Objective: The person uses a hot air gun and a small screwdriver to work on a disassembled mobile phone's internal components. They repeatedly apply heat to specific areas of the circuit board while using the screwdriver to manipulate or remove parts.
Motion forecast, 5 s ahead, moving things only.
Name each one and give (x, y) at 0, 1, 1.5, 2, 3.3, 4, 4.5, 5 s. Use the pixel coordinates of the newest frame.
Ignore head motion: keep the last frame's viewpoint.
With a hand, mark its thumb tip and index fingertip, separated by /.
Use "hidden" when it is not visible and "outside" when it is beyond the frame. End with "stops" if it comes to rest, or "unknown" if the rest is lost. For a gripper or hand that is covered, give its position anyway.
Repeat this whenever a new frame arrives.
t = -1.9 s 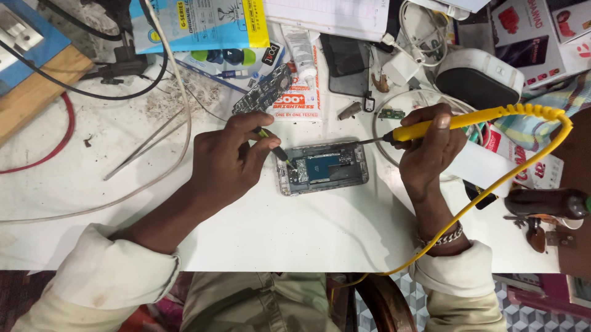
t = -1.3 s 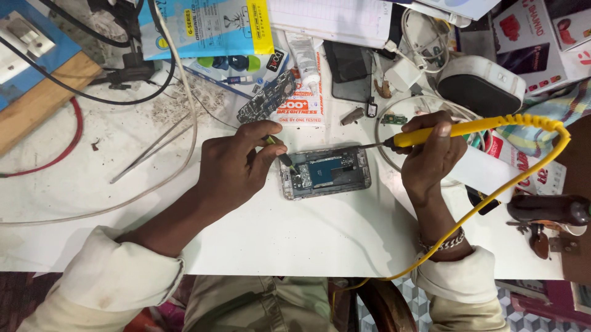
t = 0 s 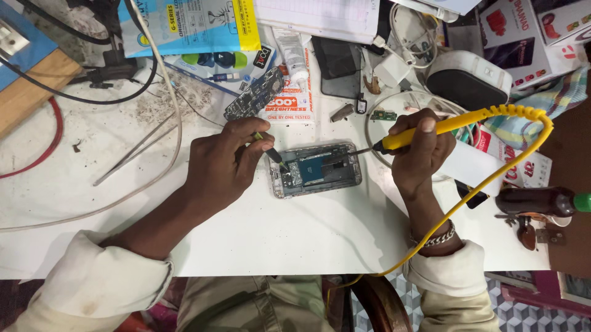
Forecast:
right hand: (434, 120)/(401, 133) (421, 117)/(391, 134) (421, 118)/(393, 134) (422, 116)/(394, 134) (422, 120)/(393, 136) (422, 121)/(393, 136) (422, 123)/(389, 136) (423, 125)/(389, 140)

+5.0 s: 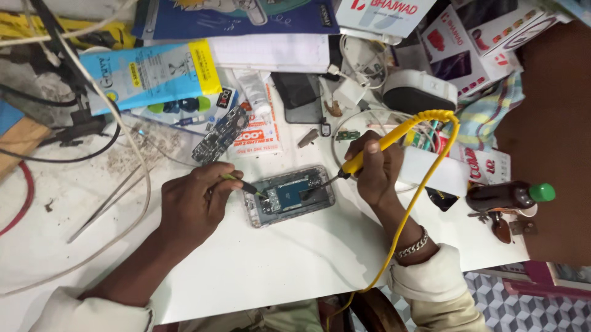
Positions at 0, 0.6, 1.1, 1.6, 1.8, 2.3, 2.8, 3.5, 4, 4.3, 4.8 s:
yellow soldering iron: (363, 157) (364, 157) (367, 157) (386, 150) (383, 152) (381, 154) (385, 154) (385, 155) (393, 152) (394, 153) (388, 153)
small black and green screwdriver: (241, 184) (245, 185) (244, 186) (238, 183) (238, 184) (235, 181) (228, 174) (212, 170) (195, 167) (194, 164) (222, 176)
left hand: (235, 180)/(226, 167) (237, 182)/(228, 168) (235, 182)/(226, 168) (227, 180)/(212, 166) (231, 181)/(215, 165) (229, 178)/(208, 162) (209, 167)/(185, 152) (187, 164)/(191, 142) (174, 155)/(185, 132) (174, 154)/(178, 140) (212, 168)/(206, 146)
right hand: (374, 142)/(351, 158) (377, 139)/(352, 157) (386, 140)/(357, 155) (409, 139)/(376, 146) (407, 139)/(375, 146) (402, 140)/(371, 148) (405, 143)/(374, 149) (405, 142)/(374, 150) (422, 140)/(383, 147) (426, 139)/(384, 147) (415, 139)/(380, 147)

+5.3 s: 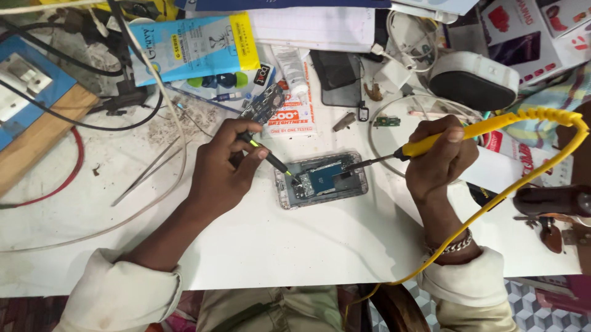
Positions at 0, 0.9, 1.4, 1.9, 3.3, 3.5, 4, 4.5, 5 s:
small black and green screwdriver: (269, 157) (268, 156) (270, 160) (269, 160) (267, 156) (266, 155) (265, 153) (261, 150) (258, 146)
left hand: (263, 152)/(256, 129) (260, 152)/(252, 129) (264, 155)/(256, 132) (265, 155)/(256, 134) (263, 150)/(254, 127) (262, 150)/(252, 125) (260, 148)/(251, 125) (254, 142)/(244, 117) (254, 138)/(241, 113)
right hand: (461, 135)/(419, 139) (453, 139)/(416, 141) (445, 137)/(412, 140) (444, 135)/(410, 139) (446, 127)/(409, 140) stops

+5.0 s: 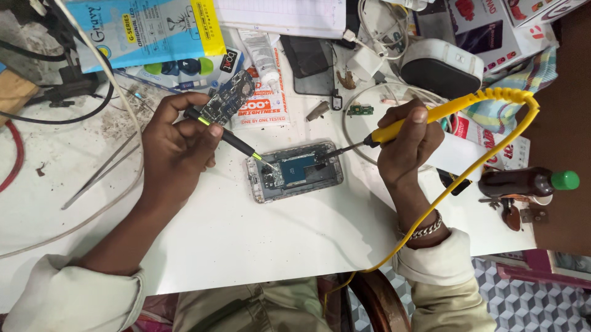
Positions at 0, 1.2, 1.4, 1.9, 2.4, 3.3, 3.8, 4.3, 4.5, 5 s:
yellow soldering iron: (395, 129) (397, 130) (401, 128) (412, 122) (412, 120) (416, 117) (418, 108) (442, 105) (429, 121) (427, 120)
small black and green screwdriver: (227, 136) (231, 142) (230, 139) (223, 131) (225, 132) (225, 144) (226, 145) (216, 123) (216, 122) (205, 135)
left hand: (222, 128)/(206, 101) (223, 132)/(210, 102) (222, 131)/(208, 103) (198, 125)/(193, 95) (205, 125)/(195, 110) (191, 119)/(198, 117) (196, 120)/(201, 105) (192, 116)/(189, 102) (195, 124)/(199, 107) (185, 118)/(196, 111)
right hand: (427, 111)/(387, 124) (427, 113)/(388, 125) (432, 110)/(390, 123) (456, 104)/(407, 116) (458, 103)/(406, 114) (465, 107)/(406, 112) (421, 128)/(418, 91) (407, 109)/(416, 88) (417, 116)/(424, 86) (475, 129)/(434, 109)

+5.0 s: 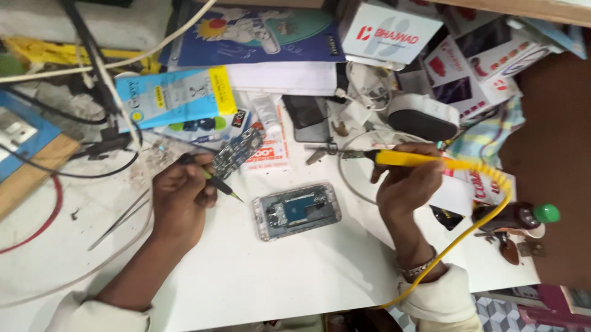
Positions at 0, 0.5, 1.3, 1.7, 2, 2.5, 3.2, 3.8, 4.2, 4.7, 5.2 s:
yellow soldering iron: (403, 160) (398, 163) (389, 170) (387, 172) (384, 173) (382, 174) stops
small black and green screwdriver: (215, 181) (237, 187) (243, 190) stops
left hand: (199, 167)/(208, 161) (226, 177)/(229, 171) (237, 185)/(237, 175) stops
right hand: (441, 166)/(408, 150) (432, 143)/(398, 157) (417, 152)/(387, 164) (417, 155)/(389, 164) (412, 156)/(386, 165) (409, 155)/(382, 164) (399, 152)/(380, 167) (406, 157)/(383, 170) stops

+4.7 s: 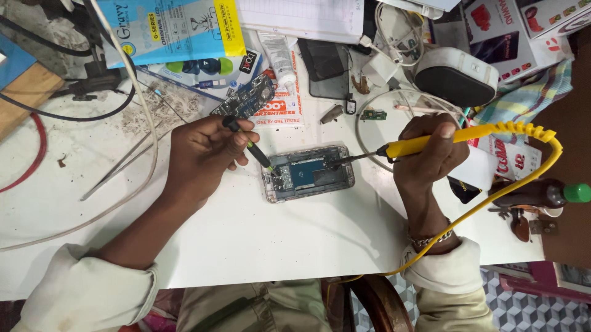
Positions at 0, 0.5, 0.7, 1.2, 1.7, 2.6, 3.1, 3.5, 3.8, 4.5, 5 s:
yellow soldering iron: (413, 146) (414, 146) (423, 146) (424, 149) (417, 160) (419, 145) (422, 144) (417, 142) (418, 149) (421, 150) (410, 160)
right hand: (452, 127)/(414, 138) (455, 128)/(415, 138) (467, 128)/(423, 136) (467, 126)/(422, 139) (452, 142)/(415, 148) (456, 135)/(421, 137) (463, 135)/(424, 136) (461, 127)/(418, 135) (466, 134)/(422, 135) (465, 132)/(420, 139) (442, 141)/(410, 149)

